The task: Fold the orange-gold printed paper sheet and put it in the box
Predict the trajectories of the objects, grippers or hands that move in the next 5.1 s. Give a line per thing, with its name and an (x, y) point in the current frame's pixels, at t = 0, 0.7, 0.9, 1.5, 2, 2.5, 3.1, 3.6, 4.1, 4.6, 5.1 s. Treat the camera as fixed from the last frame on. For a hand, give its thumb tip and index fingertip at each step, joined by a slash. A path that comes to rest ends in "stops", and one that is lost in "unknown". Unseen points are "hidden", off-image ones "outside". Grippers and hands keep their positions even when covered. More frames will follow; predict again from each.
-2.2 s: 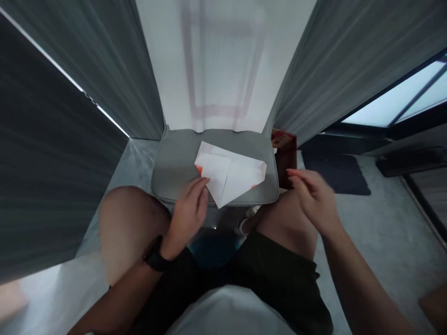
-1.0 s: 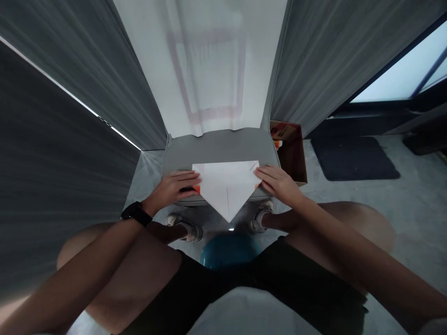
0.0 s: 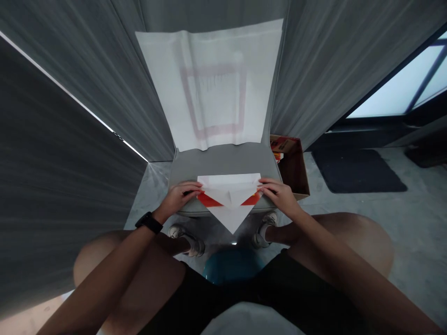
orange-gold printed paper sheet: (230, 197) (231, 198) (230, 196) (231, 188) (231, 188) (234, 188) (235, 188) (234, 188) (234, 188) (233, 190) (230, 188)
left hand: (199, 192)/(202, 191) (197, 193)/(201, 188) (198, 190)/(199, 190) (199, 178)/(199, 184) (200, 178)/(198, 183) (199, 176)/(197, 178) (218, 196)/(217, 183) (220, 200)/(214, 181) (220, 198)/(215, 181) stops
right hand: (261, 188)/(256, 189) (263, 188)/(257, 187) (261, 186)/(257, 187) (260, 177)/(262, 185) (259, 176)/(264, 185) (259, 177)/(264, 185) (261, 178)/(266, 184) (259, 177)/(265, 184) (260, 177)/(265, 185) (260, 177)/(264, 184) (268, 171)/(265, 178)

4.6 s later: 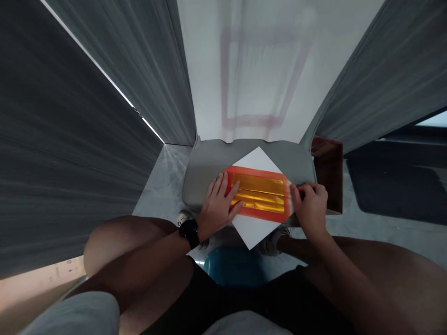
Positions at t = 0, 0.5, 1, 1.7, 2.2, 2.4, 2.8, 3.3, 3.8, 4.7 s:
orange-gold printed paper sheet: (257, 195) (254, 192) (254, 190) (253, 189) (252, 190) (255, 191) (259, 190) (255, 190) (253, 190) (249, 202)
left hand: (240, 201)/(239, 181) (238, 200)/(241, 181) (238, 200)/(242, 180) (238, 201)/(240, 180) (243, 184)/(233, 175) (248, 184)/(242, 173) (249, 185)/(243, 170) (239, 184)/(231, 167) (232, 184)/(223, 167) (218, 226)/(222, 194)
right hand: (292, 185)/(295, 194) (306, 180)/(298, 187) (291, 187)/(292, 182) (288, 186)/(292, 179) (286, 185)/(288, 178) (288, 184)/(287, 179) (288, 186)/(284, 175) (268, 194)/(277, 178) (278, 194)/(287, 178) (278, 227)/(281, 196)

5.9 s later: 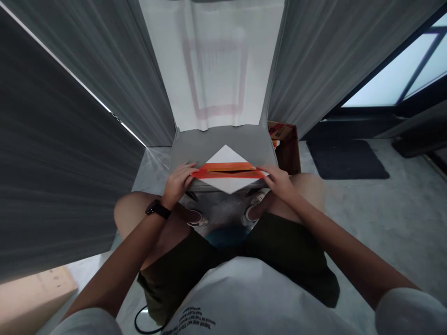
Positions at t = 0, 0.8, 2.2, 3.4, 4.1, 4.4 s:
orange-gold printed paper sheet: (228, 171) (224, 158) (228, 171) (231, 171) (232, 156) (231, 153)
left hand: (195, 175)/(200, 172) (225, 181)/(224, 188) (192, 177)/(200, 164) (199, 176)/(203, 173) (199, 161)/(199, 161) (201, 163)/(200, 162)
right hand: (262, 174)/(253, 169) (228, 130)/(223, 130) (257, 178)/(247, 172) (260, 179)/(250, 176) (259, 162)/(257, 166) (260, 162)/(261, 167)

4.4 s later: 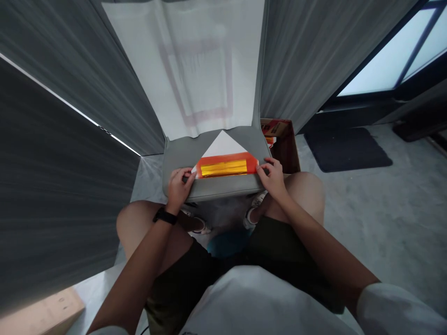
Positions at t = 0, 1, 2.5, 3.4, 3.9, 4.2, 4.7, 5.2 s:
left hand: (194, 173)/(193, 171) (192, 173)/(190, 171) (207, 173)/(209, 161) (208, 174)/(201, 159) (205, 174)/(200, 159) (214, 172)/(216, 158) (215, 172)/(209, 159) (212, 174)/(201, 160)
right hand: (256, 166)/(258, 171) (256, 165)/(257, 172) (232, 171)/(231, 160) (233, 174)/(234, 160) (232, 174)/(235, 160) (232, 173)/(235, 161) (233, 173)/(240, 158) (240, 173)/(248, 159)

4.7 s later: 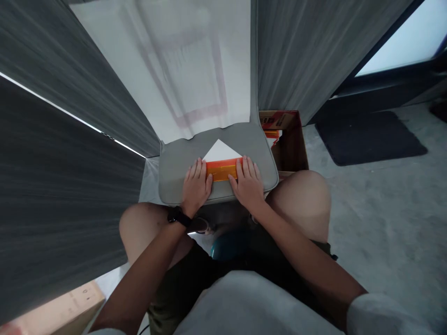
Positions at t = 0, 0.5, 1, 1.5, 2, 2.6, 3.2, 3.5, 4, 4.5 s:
orange-gold printed paper sheet: (221, 165) (221, 165) (220, 166) (219, 165) (216, 169) (224, 193) (221, 195) (222, 195) (228, 189) (224, 192)
left hand: (210, 176)/(205, 162) (207, 179)/(196, 164) (206, 180)/(189, 165) (201, 178)/(183, 165) (191, 178)/(181, 181) (198, 199)/(192, 206) (190, 210)/(195, 212) (190, 211)/(194, 215) (196, 212)/(200, 213) (187, 214)/(205, 210)
right hand: (230, 176)/(237, 159) (237, 176)/(245, 160) (240, 177)/(256, 160) (256, 173)/(254, 168) (250, 179)/(249, 181) (257, 201)/(261, 196) (251, 200)/(255, 199) (253, 200)/(256, 197) (257, 191)/(250, 198) (231, 199)/(232, 206)

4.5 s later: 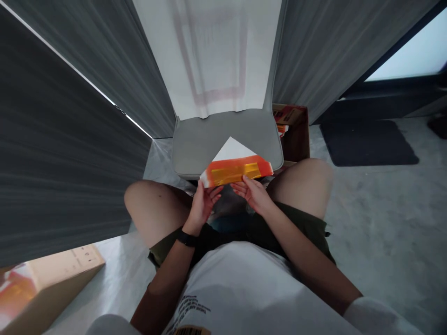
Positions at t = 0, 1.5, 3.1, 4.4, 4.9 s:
orange-gold printed paper sheet: (234, 166) (226, 164) (237, 160) (247, 167) (245, 169)
left hand: (200, 178)/(214, 180) (201, 173)/(207, 173) unknown
right hand: (240, 172)/(239, 180) (250, 169)/(247, 173) (260, 162)/(252, 170) (256, 184)/(254, 186) (258, 188)/(255, 188)

